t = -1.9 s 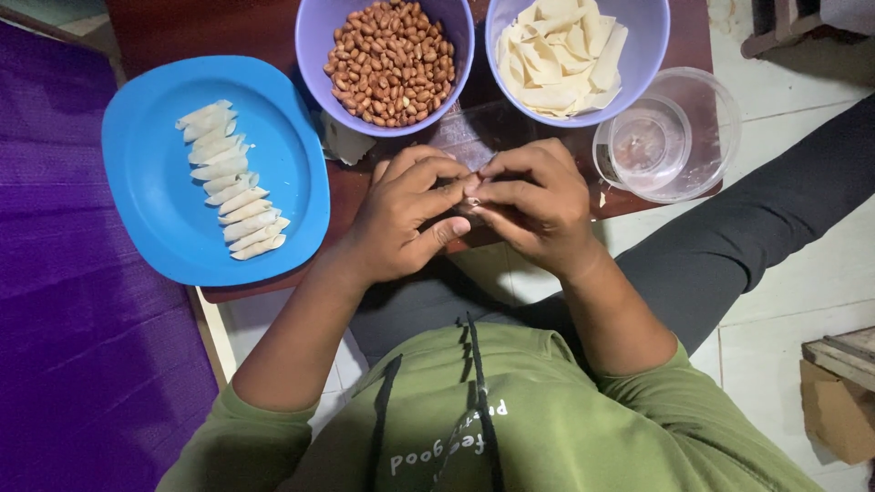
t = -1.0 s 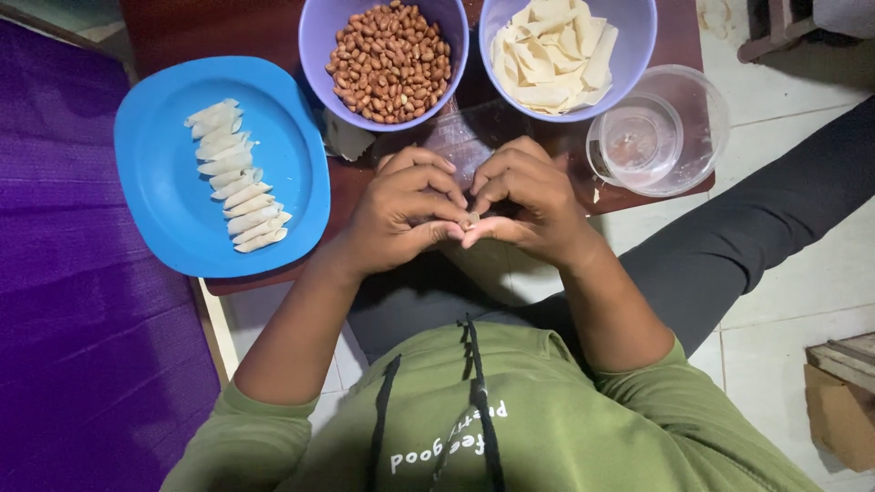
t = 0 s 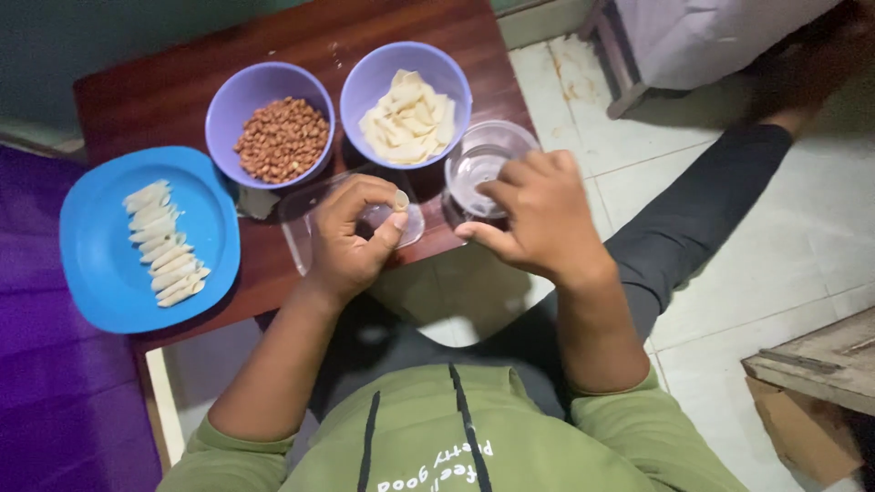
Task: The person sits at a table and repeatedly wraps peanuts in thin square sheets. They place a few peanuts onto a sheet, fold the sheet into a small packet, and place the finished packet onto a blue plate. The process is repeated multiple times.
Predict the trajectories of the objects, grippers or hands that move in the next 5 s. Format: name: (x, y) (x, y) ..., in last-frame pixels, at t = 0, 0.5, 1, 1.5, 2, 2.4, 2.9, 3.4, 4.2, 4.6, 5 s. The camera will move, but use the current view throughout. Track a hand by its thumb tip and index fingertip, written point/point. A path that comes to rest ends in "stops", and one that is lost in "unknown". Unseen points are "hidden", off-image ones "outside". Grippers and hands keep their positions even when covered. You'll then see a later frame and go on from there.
small rolled pastry sheet filled with peanuts: (401, 201) (426, 197) (373, 215) (365, 241) (383, 256) (386, 252) (388, 256) (390, 253) stops
left hand: (405, 210)/(400, 208) (429, 200)/(432, 200) (387, 220)/(378, 216) (382, 239)/(366, 232) (397, 255)/(384, 245) (402, 256)/(390, 249) (399, 258)/(396, 253) (401, 260)/(401, 250) (404, 262)/(396, 243) (395, 262)/(390, 246) (391, 260)/(384, 246)
right hand: (456, 228)/(484, 194) (454, 223)/(478, 195) (397, 255)/(390, 211) (383, 277)/(376, 244) (391, 266)/(394, 257) (396, 258)/(400, 256) (396, 261)/(406, 254) (403, 257)/(406, 236) (405, 257)/(404, 246) (411, 251)/(405, 239) (411, 247)/(406, 233)

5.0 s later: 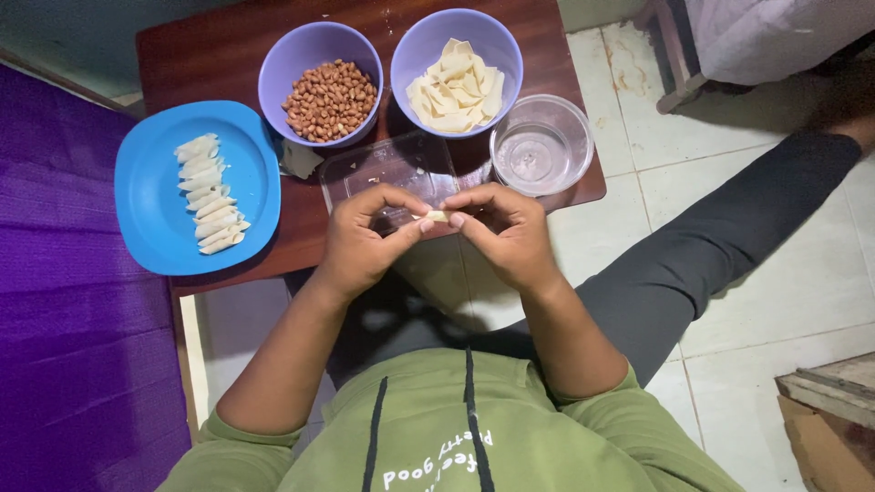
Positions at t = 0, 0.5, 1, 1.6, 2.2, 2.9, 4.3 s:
small rolled pastry sheet filled with peanuts: (437, 217) (417, 217) (385, 191) (388, 194) (387, 195) (388, 198) (393, 203)
left hand: (431, 225)/(425, 210) (411, 220)/(409, 211) (384, 191)/(383, 184) (386, 199)/(380, 192) (386, 199)/(381, 193) (390, 202)/(383, 194) (390, 209)/(390, 200)
right hand: (452, 213)/(449, 198) (430, 219)/(426, 206) (399, 200)/(390, 181) (396, 202)/(393, 189) (395, 200)/(392, 189) (393, 202)/(394, 191) (393, 203)/(391, 196)

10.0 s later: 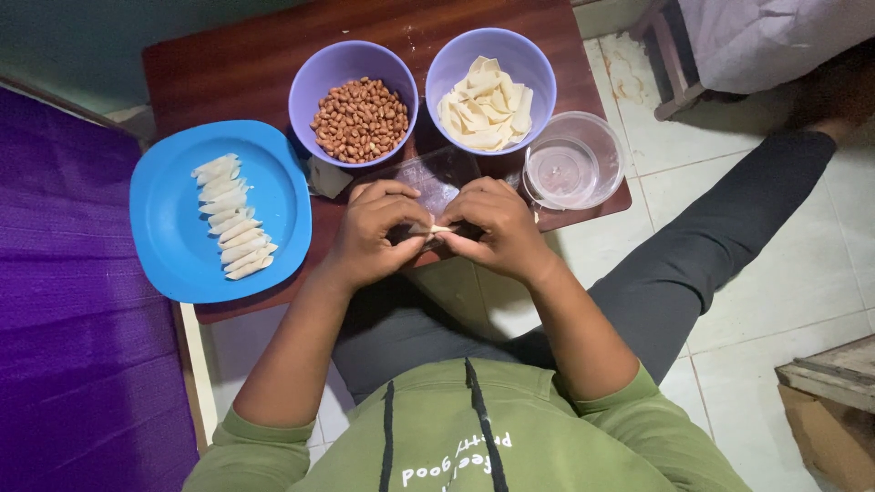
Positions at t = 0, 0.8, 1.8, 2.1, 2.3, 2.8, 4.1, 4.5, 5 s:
small rolled pastry sheet filled with peanuts: (439, 230) (441, 227) (437, 228) (433, 230) (434, 232) (441, 234) (442, 223) (423, 232) (292, 258)
left hand: (426, 236)/(429, 227) (431, 234)/(429, 224) (429, 237)/(431, 226) (430, 238)/(430, 228) (426, 241)/(431, 236) (431, 241)/(436, 242) (430, 227)/(437, 225) (415, 236)/(420, 232) (289, 264)/(286, 264)
right hand: (436, 232)/(441, 226) (438, 229)/(447, 224) (435, 231)/(445, 226) (436, 230)/(447, 229) (438, 230)/(447, 229) (439, 228)/(452, 228) (442, 230)/(450, 222) (426, 235)/(432, 228) (298, 266)/(305, 254)

